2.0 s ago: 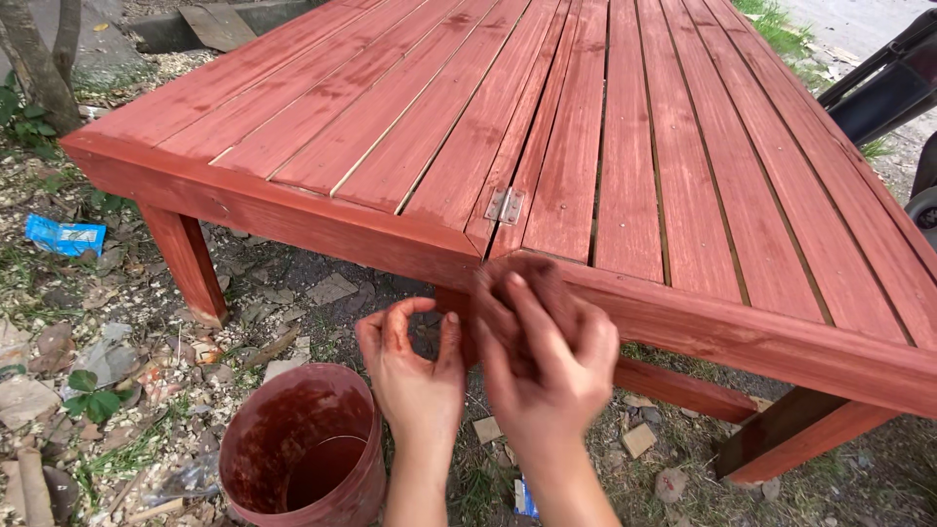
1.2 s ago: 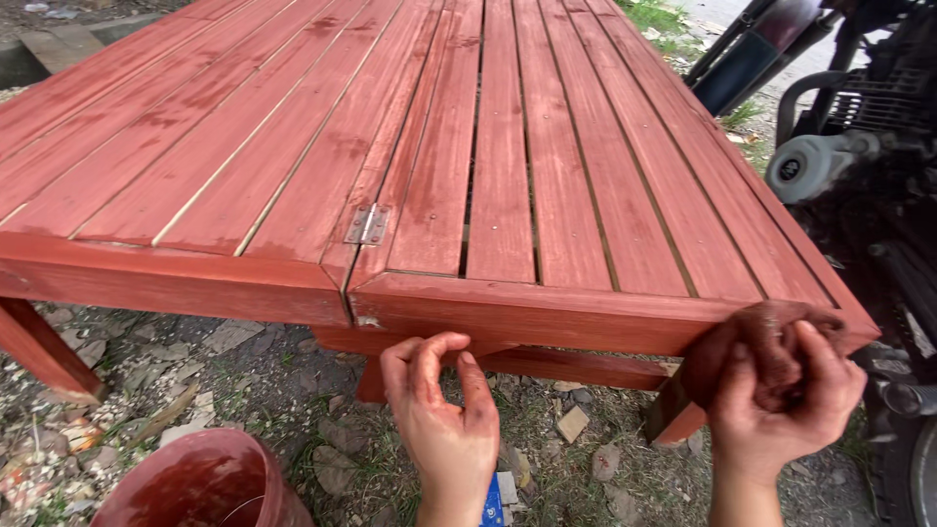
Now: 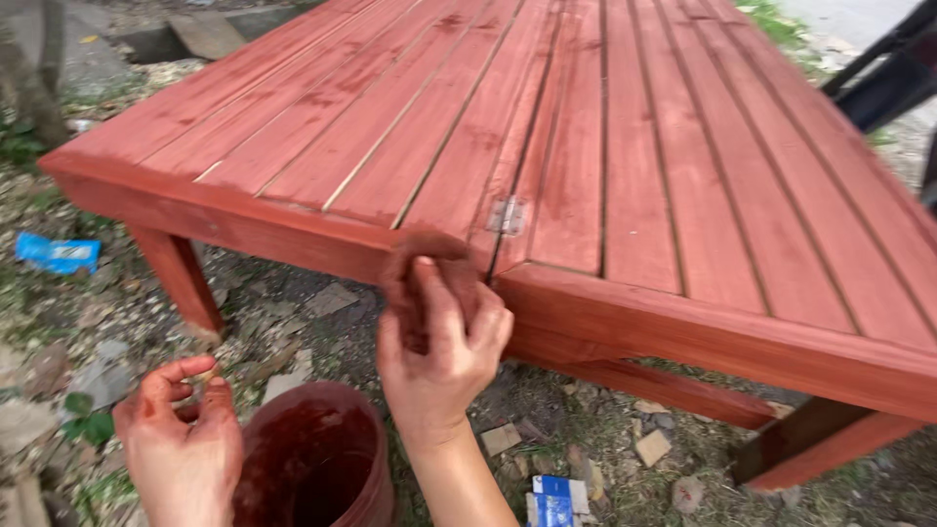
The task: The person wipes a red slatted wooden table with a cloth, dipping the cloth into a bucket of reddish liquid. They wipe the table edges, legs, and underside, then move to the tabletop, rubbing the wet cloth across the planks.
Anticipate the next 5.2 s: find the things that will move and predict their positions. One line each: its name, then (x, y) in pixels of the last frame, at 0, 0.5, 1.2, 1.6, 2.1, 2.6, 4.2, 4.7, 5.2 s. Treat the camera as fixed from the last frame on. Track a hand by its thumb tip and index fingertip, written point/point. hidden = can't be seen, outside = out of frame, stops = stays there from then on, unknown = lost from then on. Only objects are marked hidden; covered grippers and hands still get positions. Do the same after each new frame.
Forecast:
red-stained cloth: (427, 281) (345, 389) (220, 328) (420, 209) hidden hidden hidden hidden hidden
red plastic bucket: (312, 460) (324, 483) (365, 394) (487, 143) (552, 77) (422, 6) stops
left hand: (222, 381)/(201, 367) (278, 488)/(265, 506) outside/(189, 478) (350, 244)/(333, 205) (470, 139)/(448, 138) (464, 87)/(405, 70) (481, 83)/(452, 69) (443, 48)/(440, 9) (435, 36)/outside
right hand: (403, 302)/(424, 260) (338, 438)/(338, 373) (172, 421)/(215, 305) (435, 244)/(408, 180) (599, 71)/(574, 84) outside outside unknown

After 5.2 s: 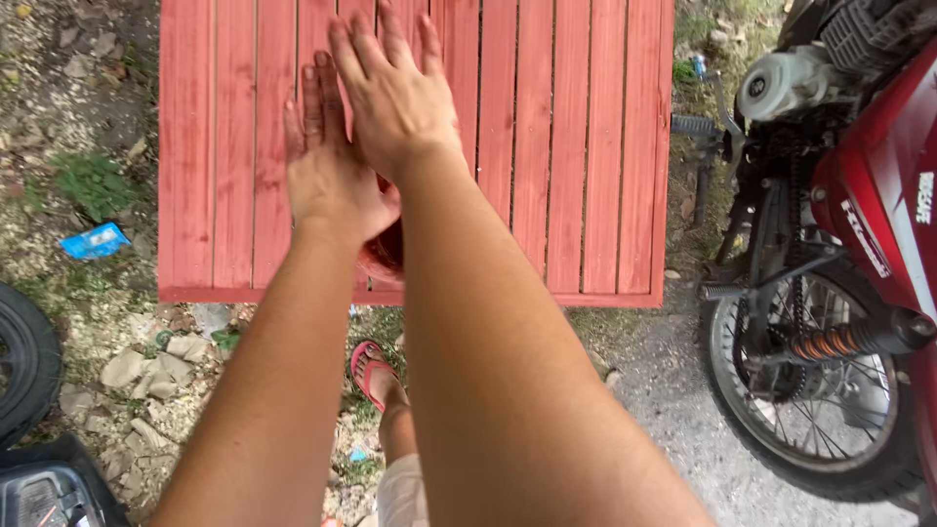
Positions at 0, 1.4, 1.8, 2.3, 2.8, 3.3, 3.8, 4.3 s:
left hand: (400, 184)/(363, 86) (259, 220)/(169, 124) (379, 86)/outside (325, 181)/(318, 177) (330, 192)/(335, 193) (331, 194)/(340, 198) (341, 187)/(321, 173) (336, 147)/(361, 176)

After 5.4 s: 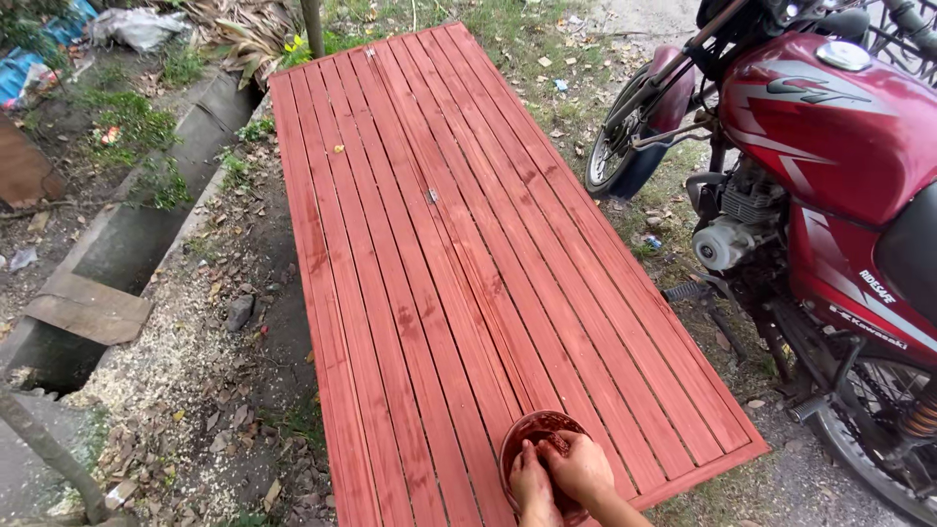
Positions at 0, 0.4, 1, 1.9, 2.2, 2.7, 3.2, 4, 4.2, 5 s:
red-stained cloth: (550, 448) (549, 452) (546, 445) (540, 432) (536, 432) (544, 435) (536, 431) (524, 419) (524, 415) (534, 434)
left hand: (518, 424)/(532, 430) (523, 424)/(537, 428) (519, 423)/(515, 422) (506, 419)/(515, 422) (502, 420)/(515, 421) (510, 409)/(514, 406) (504, 394)/(510, 396) (491, 406)/(470, 418) (500, 406)/(458, 406) (501, 391)/(514, 395)
right hand: (540, 442)/(551, 440) (539, 437)/(549, 436) (532, 431)/(537, 421) (536, 433)/(546, 422) (531, 432)/(540, 419) (532, 421)/(543, 408) (505, 415)/(515, 404) (508, 407)/(532, 374) (515, 405)/(517, 385) (539, 473)/(513, 429)

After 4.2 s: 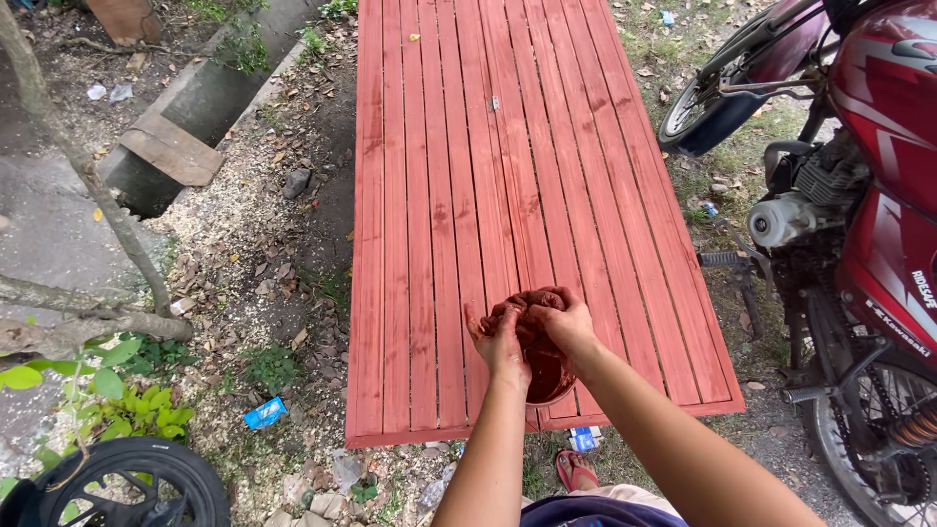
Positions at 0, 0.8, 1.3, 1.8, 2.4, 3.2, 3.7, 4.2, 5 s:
red-stained cloth: (531, 316) (535, 335) (548, 341) (562, 345) (578, 346) (548, 337) (567, 339) (594, 310) (581, 366)
red plastic bucket: (539, 363) (539, 363) (539, 363) (539, 363) (523, 359) (457, 348) (446, 363) stops
left hand: (512, 305)/(474, 298) (517, 295)/(527, 303) (526, 300)/(537, 311) (549, 309)/(543, 315) (502, 389)/(472, 376) (448, 385)/(433, 383) (506, 336)/(474, 335) (564, 272)/(567, 290) (533, 361)/(540, 381)
right hand: (525, 301)/(532, 286) (531, 363)/(518, 322) (542, 367)/(532, 325) (554, 366)/(570, 307) (573, 335)/(582, 318) (549, 330)/(553, 307) (566, 339)/(581, 309) (600, 328)/(619, 282) (577, 368)/(582, 345)

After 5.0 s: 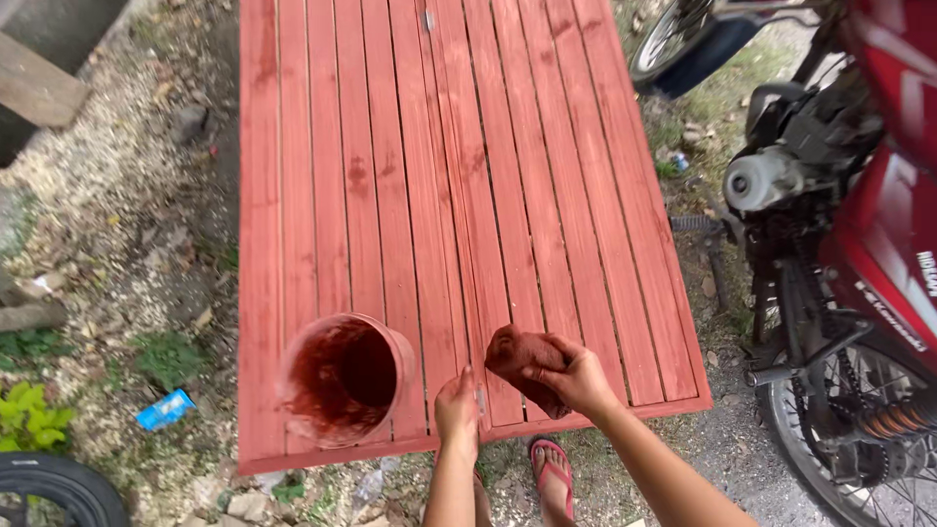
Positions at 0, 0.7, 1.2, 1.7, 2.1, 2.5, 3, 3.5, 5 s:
red-stained cloth: (527, 366) (511, 357) (510, 326) (536, 453) (550, 396) (521, 383) (498, 261) (480, 158) (487, 174)
left hand: (470, 358)/(479, 380) (457, 436)/(459, 429) (472, 433)/(475, 426) (485, 446)/(487, 438) (500, 435)/(499, 426) (490, 411)/(486, 399) (479, 289)/(475, 277) (448, 190)/(447, 173) (456, 187)/(436, 165)
right hand: (521, 370)/(529, 338) (491, 373)/(485, 343) (490, 350)/(491, 313) (530, 477)/(516, 447) (543, 424)/(534, 387) (499, 406)/(498, 366) (478, 279)/(478, 243) (461, 179)/(458, 142) (483, 166)/(493, 135)

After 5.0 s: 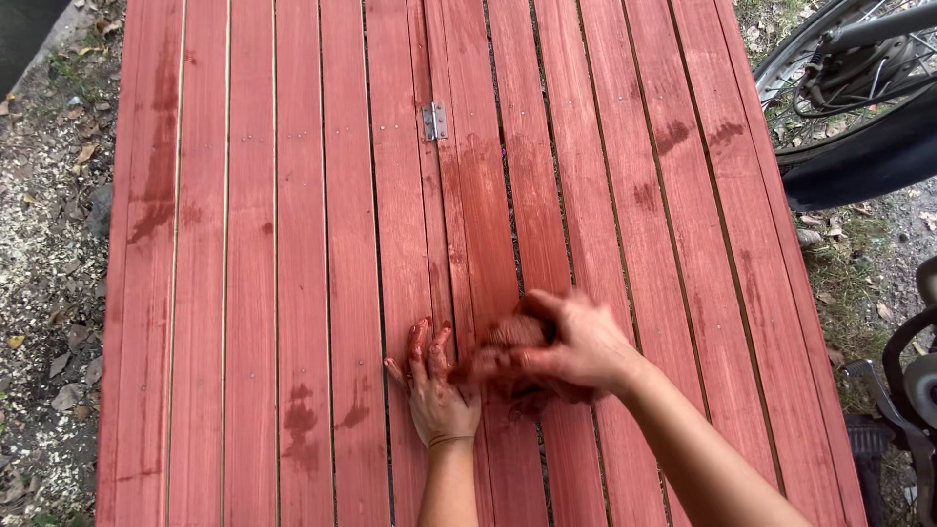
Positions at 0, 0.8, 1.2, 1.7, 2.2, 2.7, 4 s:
red-stained cloth: (527, 363) (500, 156) (507, 267) (544, 468) (520, 263) (504, 223) (505, 199)
left hand: (474, 362)/(444, 328) (458, 381)/(433, 325) (454, 361)/(434, 317) (437, 384)/(434, 358) (440, 360)/(433, 325) (442, 373)/(436, 338) (438, 377)/(432, 346)
right hand: (520, 352)/(537, 287) (468, 167)/(471, 117) (488, 298)/(477, 258) (497, 498)/(500, 448) (472, 259)/(485, 218) (478, 239)/(477, 207) (476, 211)/(470, 181)

